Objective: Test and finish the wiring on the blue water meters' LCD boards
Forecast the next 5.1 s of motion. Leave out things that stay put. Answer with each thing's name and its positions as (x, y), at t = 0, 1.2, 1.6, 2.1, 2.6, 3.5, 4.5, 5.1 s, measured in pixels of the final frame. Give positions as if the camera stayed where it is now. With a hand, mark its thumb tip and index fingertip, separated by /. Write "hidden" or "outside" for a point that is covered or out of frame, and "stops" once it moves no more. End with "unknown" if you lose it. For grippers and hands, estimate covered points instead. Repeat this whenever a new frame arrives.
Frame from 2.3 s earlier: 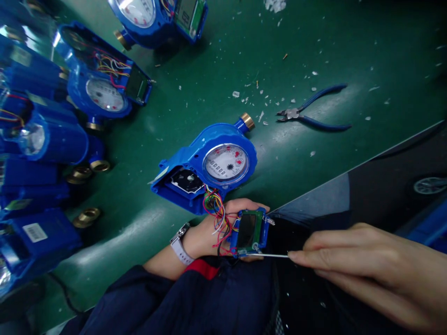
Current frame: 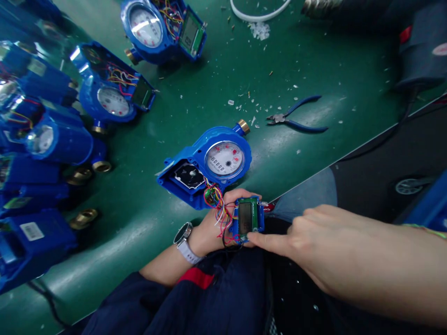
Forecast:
LCD circuit board in blue holder: (248, 218) (241, 209) stops
dark-handled screwdriver: hidden (273, 232) (272, 223) (270, 226) (271, 225) (281, 230) hidden hidden
left hand: (259, 250)/(254, 198) (265, 238)/(246, 189) (259, 238)/(244, 188) (259, 244)/(251, 193) (254, 245)/(243, 192) (255, 244)/(245, 192) (255, 248)/(244, 192) (253, 246)/(240, 192)
right hand: (290, 244)/(253, 243) (269, 234)/(241, 216) (289, 233)/(254, 233) (289, 231)/(256, 229) (277, 235)/(249, 230) (282, 233)/(261, 249) (288, 250)/(245, 230) (278, 251)/(244, 229)

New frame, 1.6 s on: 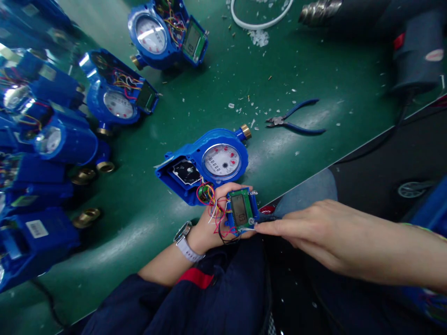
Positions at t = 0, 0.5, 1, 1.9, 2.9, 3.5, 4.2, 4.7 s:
dark-handled screwdriver: (271, 222) (269, 225) (270, 225) (280, 230) hidden hidden (282, 238) hidden
left hand: (258, 237)/(244, 188) (259, 243)/(251, 192) (253, 244)/(243, 192) (255, 244)/(245, 192) (254, 247)/(243, 191) (252, 245)/(240, 192) (257, 247)/(248, 194) (258, 247)/(252, 194)
right hand: (288, 233)/(253, 232) (288, 230)/(255, 229) (276, 235)/(249, 229) (281, 232)/(260, 247) (287, 249)/(244, 230) (277, 251)/(244, 229) (298, 243)/(267, 232) unknown

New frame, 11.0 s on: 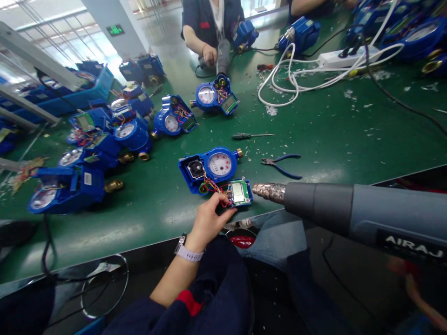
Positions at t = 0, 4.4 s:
left hand: (233, 207)/(227, 204) (189, 218)/(191, 216)

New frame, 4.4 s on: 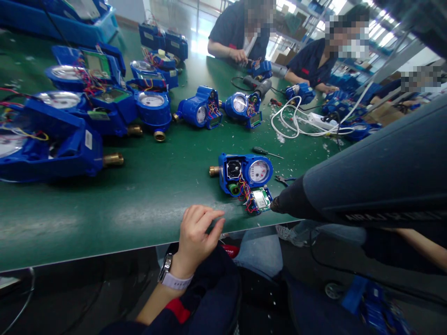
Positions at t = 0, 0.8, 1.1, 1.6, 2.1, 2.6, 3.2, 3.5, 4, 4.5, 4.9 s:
LCD circuit board in blue holder: (261, 199) (261, 199) (261, 199) (261, 199) (261, 199) (261, 199) (261, 199) (261, 199) (261, 207) (256, 214) (254, 211)
dark-handled screwdriver: (266, 153) (266, 153) (266, 153) (266, 153) (266, 153) (266, 153) (259, 153) (295, 163) (284, 203) (280, 211) (294, 230)
dark grey heat gun: hidden hidden hidden hidden (380, 184) (352, 166) (354, 164) (354, 164) (354, 164) (354, 164) hidden
left hand: (221, 217)/(223, 215) (219, 217)/(221, 215) (219, 216)/(221, 215) (218, 214)/(220, 214) (220, 214)/(221, 210) (224, 213)/(221, 222) (227, 213)/(227, 209) (247, 223)/(240, 199) (266, 226)/(249, 193) (262, 239)/(253, 198) (257, 236)/(254, 195)

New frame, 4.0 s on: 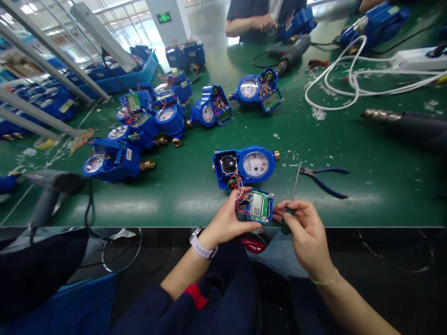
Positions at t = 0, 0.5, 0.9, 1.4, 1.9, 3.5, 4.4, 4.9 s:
LCD circuit board in blue holder: (260, 206) (249, 212) (246, 209) stops
dark-handled screwdriver: (292, 202) (280, 212) (289, 237) (286, 239) (283, 242) (278, 245) (271, 244) (269, 244)
left hand: (264, 227)/(251, 189) (253, 240)/(253, 195) (249, 236)/(252, 192) (249, 242)/(257, 195) (246, 246)/(256, 197) (246, 249)/(254, 206) (250, 245)/(253, 200) (250, 247)/(257, 206)
right hand: (284, 209)/(290, 207) (278, 228)/(278, 212) (292, 248)/(280, 234) (299, 259)/(279, 236) (307, 259)/(278, 243) (307, 271)/(270, 242) (287, 254)/(264, 240) (281, 255)/(262, 241)

